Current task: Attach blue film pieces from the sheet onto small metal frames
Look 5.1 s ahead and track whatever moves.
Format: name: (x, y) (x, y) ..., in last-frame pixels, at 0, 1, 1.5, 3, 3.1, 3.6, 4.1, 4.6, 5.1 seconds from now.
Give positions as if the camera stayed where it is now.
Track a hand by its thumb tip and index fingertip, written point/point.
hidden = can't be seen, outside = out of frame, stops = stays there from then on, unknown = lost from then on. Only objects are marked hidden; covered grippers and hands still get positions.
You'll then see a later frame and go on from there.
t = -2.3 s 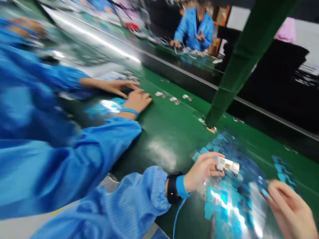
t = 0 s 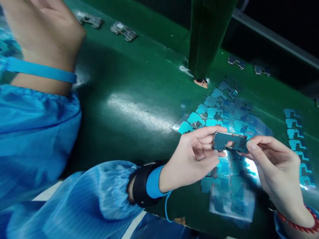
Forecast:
left hand: (225, 156)/(228, 133) (224, 150)/(230, 132) (225, 152)/(230, 132) (226, 144)/(227, 131) (225, 143)/(227, 132) (227, 143)/(229, 132) (225, 141)/(228, 131) (229, 143)/(225, 132) (225, 131)/(224, 130)
right hand: (247, 147)/(249, 144) (247, 147)/(248, 144) (247, 146)/(248, 144) (246, 146)/(247, 145) (245, 146)/(247, 145) (245, 144)/(249, 146) (249, 141)/(250, 142) (244, 140)/(238, 142) (243, 147)/(238, 141)

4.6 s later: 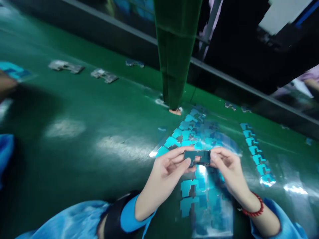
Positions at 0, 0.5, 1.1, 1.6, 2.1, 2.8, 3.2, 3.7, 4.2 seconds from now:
small metal frame: (197, 158) (196, 158) (218, 102) (246, 115) stops
blue film piece: hidden hidden hidden hidden hidden (196, 173) (208, 178) (200, 172) (201, 159)
clear backing sheet: hidden hidden hidden hidden (199, 171) (201, 169) (210, 173) (207, 173) (200, 166)
left hand: (197, 158)/(196, 149) (191, 149)/(194, 148) (185, 149)/(190, 147) (174, 143)/(180, 143) (174, 141)/(178, 139) (196, 158)/(199, 168) (194, 167)/(198, 177) (194, 176)/(180, 194) (186, 157)/(178, 181)
right hand: (210, 153)/(208, 156) (209, 159)/(208, 155) (225, 108)/(227, 109) (214, 133)/(215, 123) (194, 177)/(190, 162) (204, 168)/(199, 163) (223, 176)/(224, 177) (199, 174)/(201, 171) (211, 159)/(211, 161)

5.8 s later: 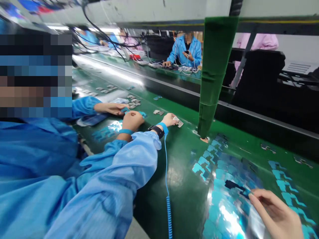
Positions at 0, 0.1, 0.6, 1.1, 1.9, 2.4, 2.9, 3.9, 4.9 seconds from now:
small metal frame: (177, 121) (180, 125) (230, 191) (229, 194) stops
blue film piece: (237, 188) (238, 189) (238, 187) (243, 191) (231, 196) (232, 196) (231, 195) (230, 195) (227, 192)
left hand: (183, 117)/(180, 115) (186, 123)/(183, 121) (223, 183)/(227, 174) (222, 202)/(229, 181) (220, 200)/(230, 182) (219, 203)/(230, 183) (219, 204)/(229, 183) (219, 202)/(228, 182) (221, 196)/(228, 184)
right hand: (251, 202)/(254, 202) (252, 202)/(254, 202) (247, 197)/(250, 200) (254, 199)/(257, 195) (242, 204)/(245, 203) (242, 203)/(245, 203) (241, 203)/(244, 203) stops

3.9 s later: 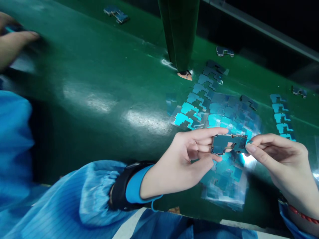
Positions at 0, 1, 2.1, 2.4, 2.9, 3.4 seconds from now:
small metal frame: (229, 144) (229, 143) (228, 144) (228, 144) (227, 143) (225, 139)
blue film piece: (230, 143) (229, 142) (228, 143) (228, 143) (227, 142) (225, 138)
left hand: (221, 159)/(232, 131) (223, 151)/(230, 133) (222, 149)/(225, 134) (222, 148)/(225, 132) (224, 145)/(224, 130) (222, 130)/(223, 125)
right hand: (246, 149)/(250, 150) (245, 150)/(249, 150) (242, 151)/(247, 151) (247, 146)/(250, 148) (256, 149)/(255, 130) (241, 151)/(228, 152)

